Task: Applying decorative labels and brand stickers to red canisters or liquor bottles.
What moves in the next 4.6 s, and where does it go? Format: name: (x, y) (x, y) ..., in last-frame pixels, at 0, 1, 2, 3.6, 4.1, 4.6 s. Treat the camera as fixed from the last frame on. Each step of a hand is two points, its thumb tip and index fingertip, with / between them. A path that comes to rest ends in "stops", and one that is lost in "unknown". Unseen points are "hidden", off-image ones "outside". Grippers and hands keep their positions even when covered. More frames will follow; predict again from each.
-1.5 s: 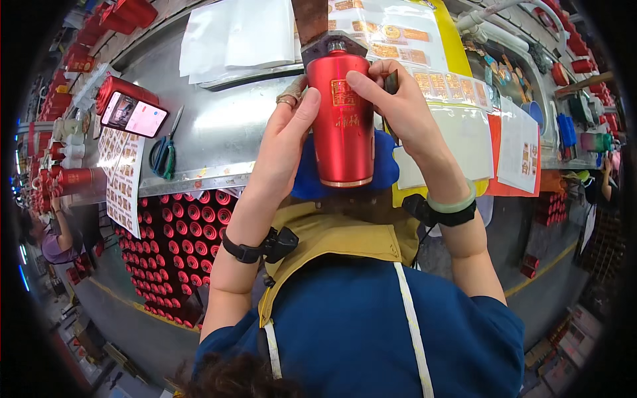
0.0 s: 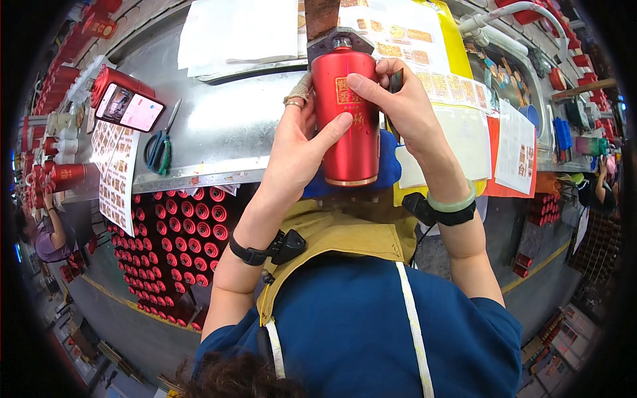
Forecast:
dark green scraper card: (395, 83) (371, 163) (372, 162) (332, 91) (333, 145) (339, 175)
left hand: (350, 115)/(322, 76) (343, 111)/(320, 74) (345, 110)/(323, 78) (240, 108)/(264, 93) (232, 107)/(259, 91) (232, 109)/(262, 92)
right hand: (348, 80)/(370, 75) (369, 146)/(367, 129) (366, 146)/(367, 129) (361, 106)/(347, 101) (358, 146)/(340, 142) (362, 164)/(347, 167)

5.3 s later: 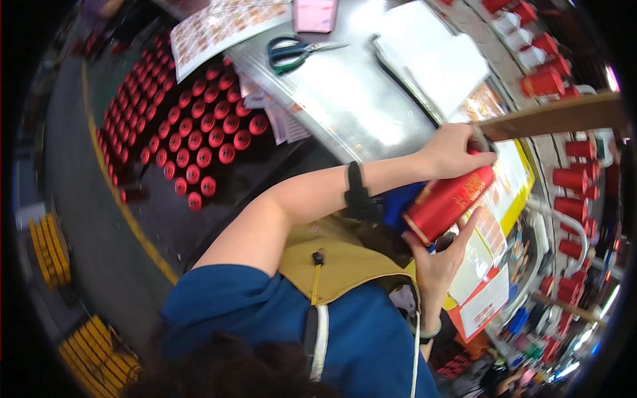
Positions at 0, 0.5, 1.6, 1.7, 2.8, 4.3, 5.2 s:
red bottle with square gold emblem: (450, 199) (365, 217) (279, 146) (279, 145) hidden hidden hidden
red liquor bottle: hidden hidden hidden hidden hidden (513, 219) (426, 201)
plain red liquor bottle: hidden hidden hidden hidden hidden (388, 53) (366, 49)
dark green scraper card: hidden hidden (374, 180) (374, 180) hidden hidden (494, 239)
left hand: (490, 161)/(478, 154) (352, 123)/(367, 122) (289, 156)/(291, 148) (290, 156)/(291, 148) (441, 27)/(445, 3) (408, 72)/(401, 26) (445, 221)/(449, 165)
right hand: (406, 237)/(480, 208) (387, 242)/(433, 185) (374, 183)/(369, 153) (374, 183)/(369, 153) (530, 161)/(530, 152) (515, 261)/(547, 254) (477, 220)/(504, 206)

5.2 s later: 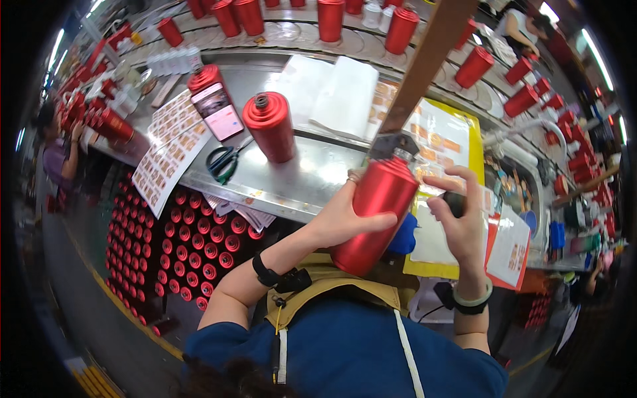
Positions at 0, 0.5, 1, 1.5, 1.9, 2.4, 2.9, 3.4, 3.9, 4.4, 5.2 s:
red liquor bottle: (375, 214) (391, 193) stops
dark green scraper card: (453, 204) (442, 211) (433, 216) (487, 217) (511, 218) (499, 189) hidden hidden hidden hidden hidden
gold brand decal: hidden hidden (526, 257) (526, 257) (526, 257) (526, 257) (526, 257) (526, 257) (520, 217) (517, 212) (501, 170)
left hand: (395, 220)/(383, 174) (400, 173)/(387, 169) (381, 237)/(395, 183) (374, 236)/(394, 185) (371, 235)/(392, 185) (370, 235)/(390, 186) (370, 236)/(392, 185) (370, 236)/(391, 185) (368, 236)/(392, 185) (371, 236)/(394, 185) (382, 238)/(379, 176)
right hand: (428, 200)/(445, 173) (407, 197)/(422, 170) (416, 211)/(420, 188) (518, 241)/(523, 238) (510, 197)/(508, 193) (493, 177)/(494, 174) (506, 268)/(511, 251) (505, 266)/(512, 245) (507, 240)/(510, 219) (507, 213)/(511, 218) (505, 170)/(504, 168)

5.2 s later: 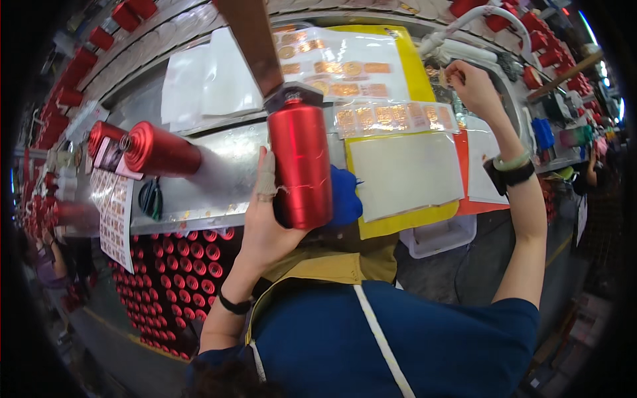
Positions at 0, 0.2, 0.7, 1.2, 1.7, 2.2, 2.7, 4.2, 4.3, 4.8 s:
dark green scraper card: hidden (438, 95) (385, 135) (333, 118) (336, 114) (338, 116) (341, 126) (402, 133) (405, 135) (365, 128)
gold brand decal: (443, 79) (391, 97) (268, 171) (276, 148) (278, 145) (267, 149) (265, 146) (296, 135) (301, 135) (264, 166)
left hand: (315, 213)/(276, 151) (317, 215)/(282, 148) (315, 191)/(289, 148) (313, 161)/(286, 124) (300, 157)/(284, 124) (301, 170)/(277, 119) (298, 173)/(280, 132) (203, 170)/(185, 132) (179, 170)/(187, 137) (246, 145)/(279, 127)
right hand: (452, 76)/(450, 73) (422, 90)/(411, 86) (349, 139)/(332, 131) (310, 121)/(303, 112) (301, 122)/(296, 111) (294, 121)/(294, 116) (298, 108)/(295, 104) (385, 93)/(378, 87) (387, 95)/(381, 90) (323, 125)/(319, 119)

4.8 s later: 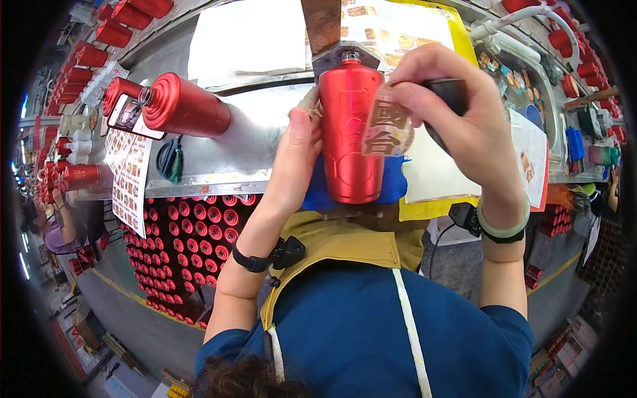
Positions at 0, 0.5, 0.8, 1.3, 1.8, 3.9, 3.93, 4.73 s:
dark green scraper card: (445, 104) (401, 85) (400, 85) (401, 84) (399, 82) (407, 121) (407, 120) (407, 110)
gold brand decal: (388, 124) (358, 115) stops
left hand: (297, 102)/(330, 89) (364, 134)/(332, 87) (366, 136)/(329, 88) (367, 135)/(329, 88) (365, 134)/(329, 89) (343, 105)/(324, 78) (344, 104)/(325, 77) (343, 94)/(329, 73)
right hand: (398, 91)/(393, 85) (362, 86)/(364, 79) (361, 85)/(364, 80) (359, 82)/(362, 78) (360, 81)/(363, 77) (360, 112)/(377, 79) (360, 111)/(377, 78) (360, 100)/(376, 75)

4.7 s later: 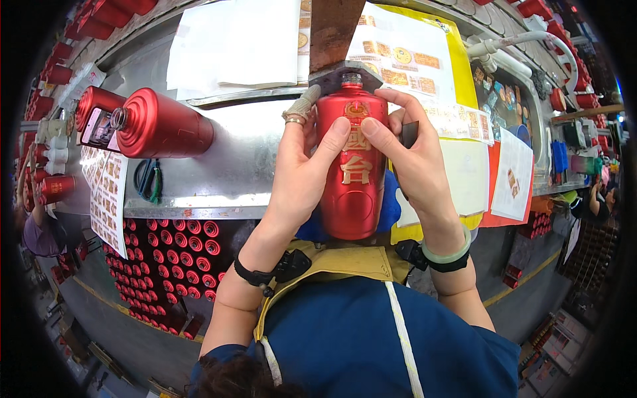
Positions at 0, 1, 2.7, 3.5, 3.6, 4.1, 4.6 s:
dark green scraper card: (408, 139) (398, 76) (418, 151) (409, 141) (410, 115) (336, 213) (380, 135)
left hand: (343, 121)/(324, 92) (359, 139)/(320, 98) (363, 156)/(326, 106) (342, 150)/(326, 104) (327, 142)/(326, 107) (299, 131)/(329, 117) (301, 131)/(330, 120)
right hand: (361, 128)/(375, 97) (396, 72)/(376, 56) (384, 146)/(389, 113) (407, 123)/(406, 87) (411, 112)/(411, 70) (377, 215)/(360, 207) (388, 146)/(385, 123)

